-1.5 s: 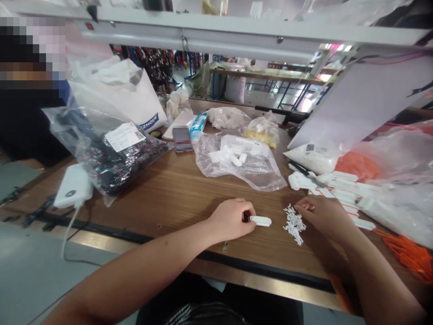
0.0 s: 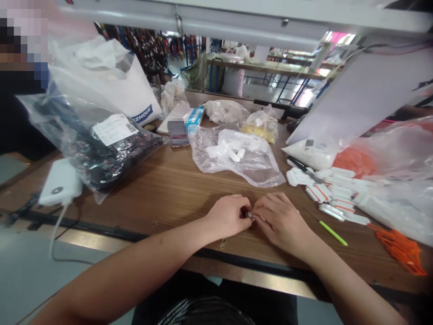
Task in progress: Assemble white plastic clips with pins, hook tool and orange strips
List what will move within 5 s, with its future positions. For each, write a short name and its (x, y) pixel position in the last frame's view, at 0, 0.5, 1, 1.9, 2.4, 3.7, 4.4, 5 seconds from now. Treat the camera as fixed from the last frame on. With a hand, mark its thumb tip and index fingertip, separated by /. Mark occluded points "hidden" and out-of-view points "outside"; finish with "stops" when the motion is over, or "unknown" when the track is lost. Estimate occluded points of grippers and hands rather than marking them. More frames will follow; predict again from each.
white plastic clip: (251, 215) (250, 214) (250, 214) (255, 217) (258, 217) (257, 219) (256, 219) (248, 228)
left hand: (251, 220)/(249, 217) (249, 219)/(249, 218) (250, 219)/(250, 218) (250, 220)/(250, 218) (251, 220)/(251, 219) (222, 159)/(216, 145) (250, 226)/(254, 207) (239, 231)/(244, 230)
right hand: (255, 213)/(254, 219) (256, 217)/(251, 221) (256, 219)/(250, 222) (260, 217)/(253, 216) (273, 192)/(272, 186) (279, 189)/(272, 186) (290, 200)/(286, 203) (292, 199)/(295, 210)

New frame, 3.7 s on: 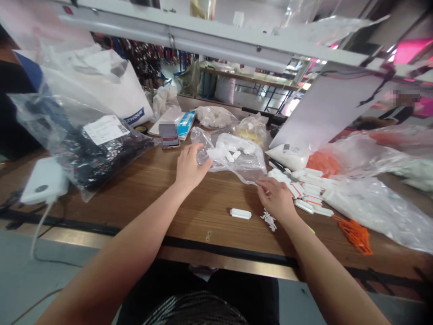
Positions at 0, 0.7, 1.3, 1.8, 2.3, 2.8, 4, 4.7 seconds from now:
white plastic clip: (241, 214) (240, 215) (232, 223) (230, 221) stops
left hand: (210, 159)/(204, 147) (233, 219)/(236, 202) (223, 224)/(228, 223) (224, 224)/(229, 216) stops
right hand: (260, 187)/(254, 185) (270, 196)/(267, 200) (271, 196)/(274, 206) (270, 199)/(269, 203) unknown

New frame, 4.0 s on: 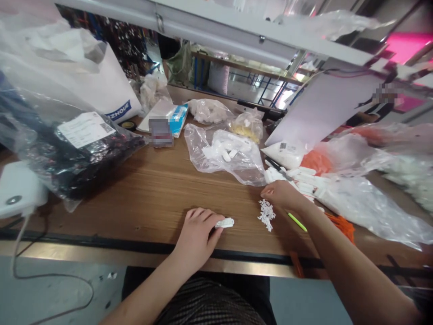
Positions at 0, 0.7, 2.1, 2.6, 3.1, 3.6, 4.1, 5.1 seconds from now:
left hand: (220, 227)/(226, 222) (220, 226)/(226, 222) (218, 226)/(218, 226) stops

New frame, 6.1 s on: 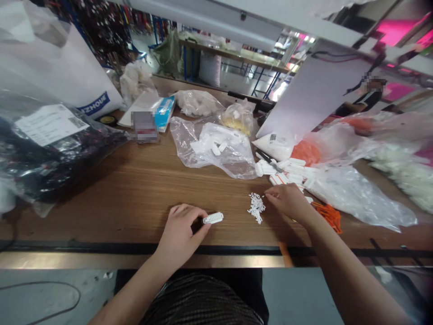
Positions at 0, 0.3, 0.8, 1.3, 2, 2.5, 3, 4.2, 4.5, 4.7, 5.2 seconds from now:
right hand: (270, 195)/(266, 201) (267, 195)/(264, 199) (266, 197)/(264, 201) (212, 215)/(214, 219) (211, 216)/(213, 220) (214, 213)/(216, 219) (212, 217)/(214, 220) (241, 194)/(239, 199) (264, 194)/(263, 201) (262, 194)/(260, 199) (264, 192)/(262, 195)

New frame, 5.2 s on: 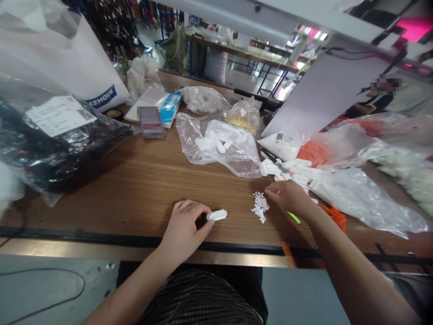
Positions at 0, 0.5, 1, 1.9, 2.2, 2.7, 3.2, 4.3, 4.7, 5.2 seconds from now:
white plastic clip: (217, 216) (217, 216) (217, 215) (213, 216) (212, 216) (215, 214) (225, 229) (228, 231) (228, 232) (224, 232)
left hand: (210, 219)/(210, 217) (210, 218)/(210, 217) (210, 218)/(211, 218) (211, 218)/(211, 219) (210, 218)/(211, 219) (210, 219)/(211, 218) (218, 230)/(219, 230) (220, 234)/(221, 235) stops
right hand: (269, 192)/(266, 194) (266, 192)/(263, 196) (266, 188)/(264, 192) (214, 214)/(219, 219) (214, 215)/(218, 221) (216, 223)/(213, 224) (269, 196)/(266, 198) (267, 194)/(265, 199) (251, 208)/(251, 212) (228, 228)/(230, 233)

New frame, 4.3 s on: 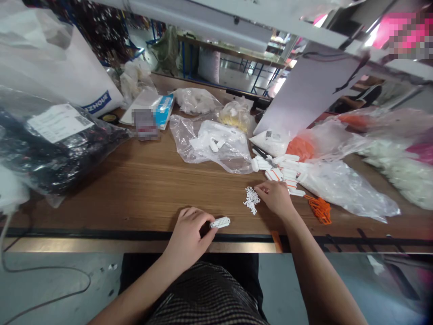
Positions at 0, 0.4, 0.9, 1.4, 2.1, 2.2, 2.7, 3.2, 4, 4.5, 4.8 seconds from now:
right hand: (257, 188)/(256, 193) (242, 201)/(242, 205) (221, 219)/(223, 224) (222, 226)/(218, 227) (253, 187)/(250, 189) (252, 188)/(249, 190) (254, 186)/(249, 186) (251, 184)/(251, 187) (222, 219)/(227, 224) (222, 220)/(224, 225) (223, 223)/(221, 227)

